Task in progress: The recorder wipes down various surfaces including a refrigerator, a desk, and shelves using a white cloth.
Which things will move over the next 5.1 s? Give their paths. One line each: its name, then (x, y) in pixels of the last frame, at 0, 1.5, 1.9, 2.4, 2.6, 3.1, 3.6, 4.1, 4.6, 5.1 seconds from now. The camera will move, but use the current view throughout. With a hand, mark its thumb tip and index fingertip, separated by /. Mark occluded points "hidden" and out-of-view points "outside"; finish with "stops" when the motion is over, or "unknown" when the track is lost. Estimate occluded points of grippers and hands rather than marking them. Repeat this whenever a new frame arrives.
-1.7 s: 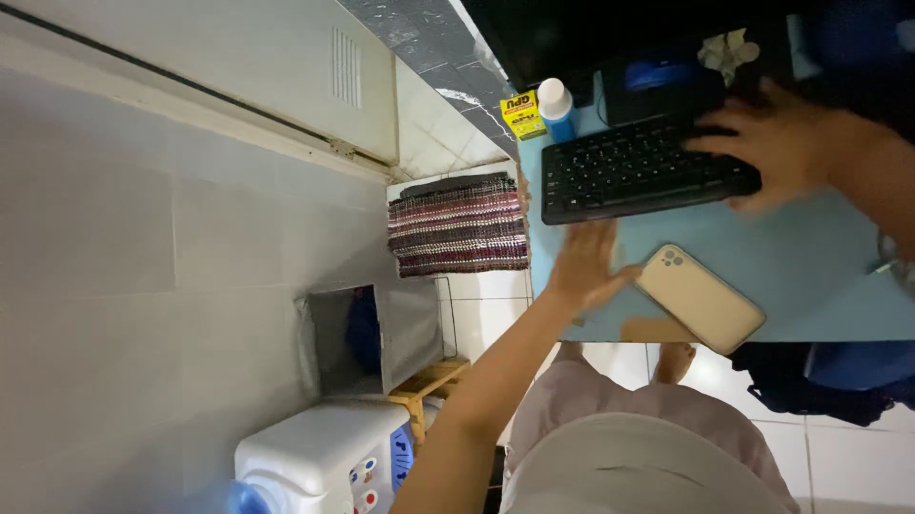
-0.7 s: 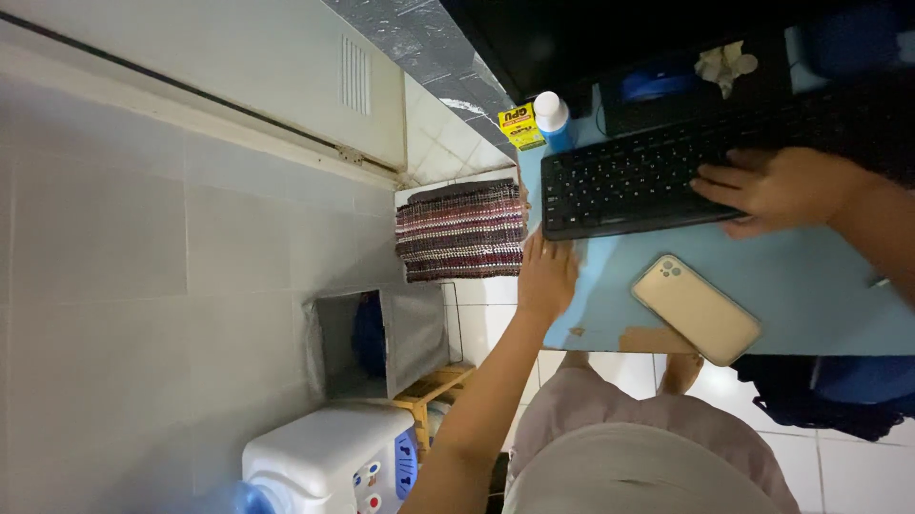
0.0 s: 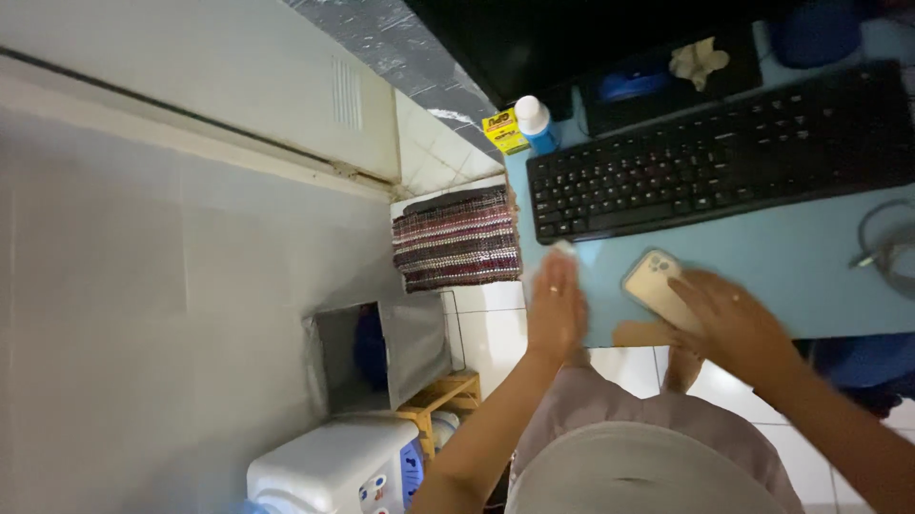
white cloth: (563, 253) (598, 274) (498, 190) (504, 188) (515, 244) (764, 251) outside outside outside outside
cream smartphone: (675, 297) (699, 292) (581, 262) (557, 254) (585, 249) stops
left hand: (581, 298)/(573, 260) (596, 315)/(609, 282) (503, 234)/(501, 202) (519, 230)/(530, 207) (513, 244)/(524, 241) (752, 285)/(784, 259) outside outside outside outside
right hand: (678, 332)/(678, 282) (678, 322)/(734, 262) (557, 304)/(609, 238) (534, 286)/(575, 240) (578, 292)/(615, 254) (878, 491)/outside outside outside unknown

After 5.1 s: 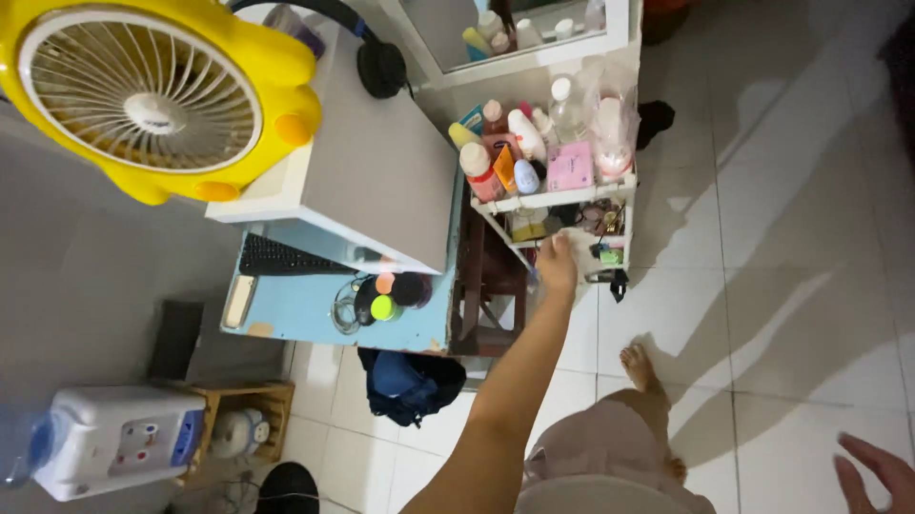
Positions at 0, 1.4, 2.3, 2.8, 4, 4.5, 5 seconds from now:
white cloth: (562, 238) (515, 242) (543, 226) (503, 262) (594, 232) (596, 173) (581, 186)
left hand: (559, 236)/(570, 245) (530, 261)/(530, 237) (561, 251)/(555, 219) (517, 276)/(509, 267) (583, 240)/(586, 235) stops
right hand: (836, 455)/(850, 445) (620, 243)/(611, 234) (610, 233)/(597, 230) (615, 236)/(602, 231) (615, 243)/(595, 231) (605, 176)/(599, 172) (607, 195)/(583, 190)

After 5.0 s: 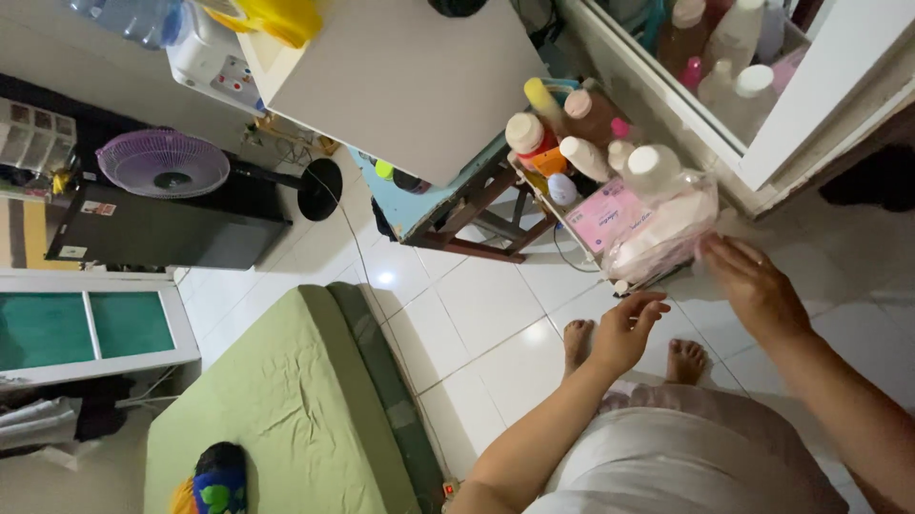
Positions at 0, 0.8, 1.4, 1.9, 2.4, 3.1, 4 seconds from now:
white cloth: (711, 240) (710, 238) (731, 231) (725, 220) (745, 314) (489, 176) (517, 172)
left hand: (656, 304)/(663, 297) (651, 304)/(658, 297) (651, 300)/(658, 295) (648, 305)/(656, 299) (653, 330)/(656, 304) (492, 193)/(487, 166) (507, 209)/(517, 171)
right hand: (728, 273)/(706, 248) (721, 256)/(706, 246) (751, 232)/(750, 220) (734, 237)/(721, 207) (762, 330)/(763, 309) (626, 355)/(613, 342) (633, 328)/(627, 321)

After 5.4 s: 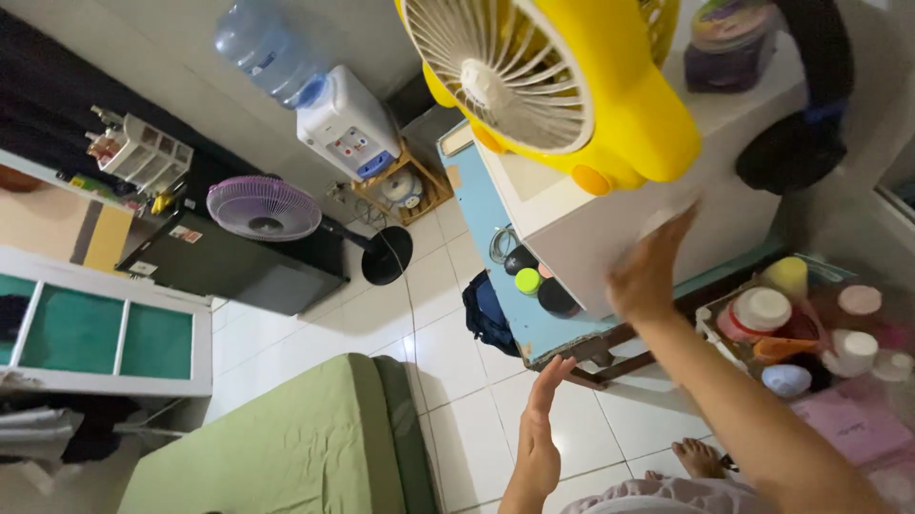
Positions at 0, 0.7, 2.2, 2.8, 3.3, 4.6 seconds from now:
white cloth: (661, 224) (643, 219) (725, 169) (832, 55) (799, 57) (771, 247)
yellow desk fan: (550, 79) (550, 79) outside outside outside outside
small purple jar with colorful lid: (731, 43) (731, 43) (731, 43) (731, 43) (722, 39) outside
left hand: (532, 409)/(558, 360) (763, 207)/(610, 148) (716, 155)/(725, 139) (719, 161)/(741, 143) (714, 159)/(736, 145) (701, 259)/(688, 235)
right hand: (593, 279)/(644, 213) (621, 276)/(638, 220) (819, 195)/(745, 167) (859, 121)/(825, 71) (810, 100)/(807, 37) (810, 231)/(782, 226)

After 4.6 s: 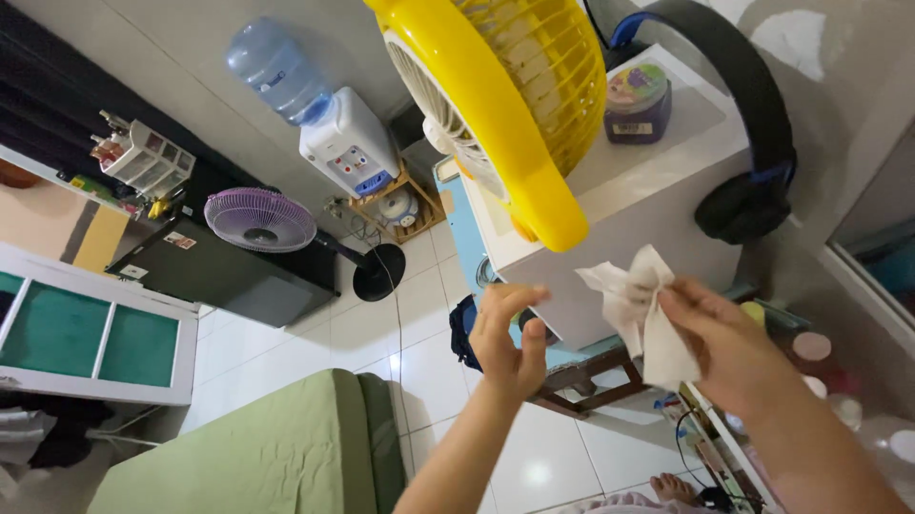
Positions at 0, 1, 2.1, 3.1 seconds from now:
white cloth: (642, 310) (699, 348) (653, 73) hidden
small purple jar with colorful lid: (638, 103) (638, 103) (692, 373) (705, 443)
left hand: (545, 321)/(537, 298) (666, 326)/(681, 316) (693, 409)/(689, 374) (709, 489)/(697, 445)
right hand: (670, 301)/(656, 291) (718, 337)/(701, 306) (670, 118)/(637, 88) (660, 174)/(637, 154)

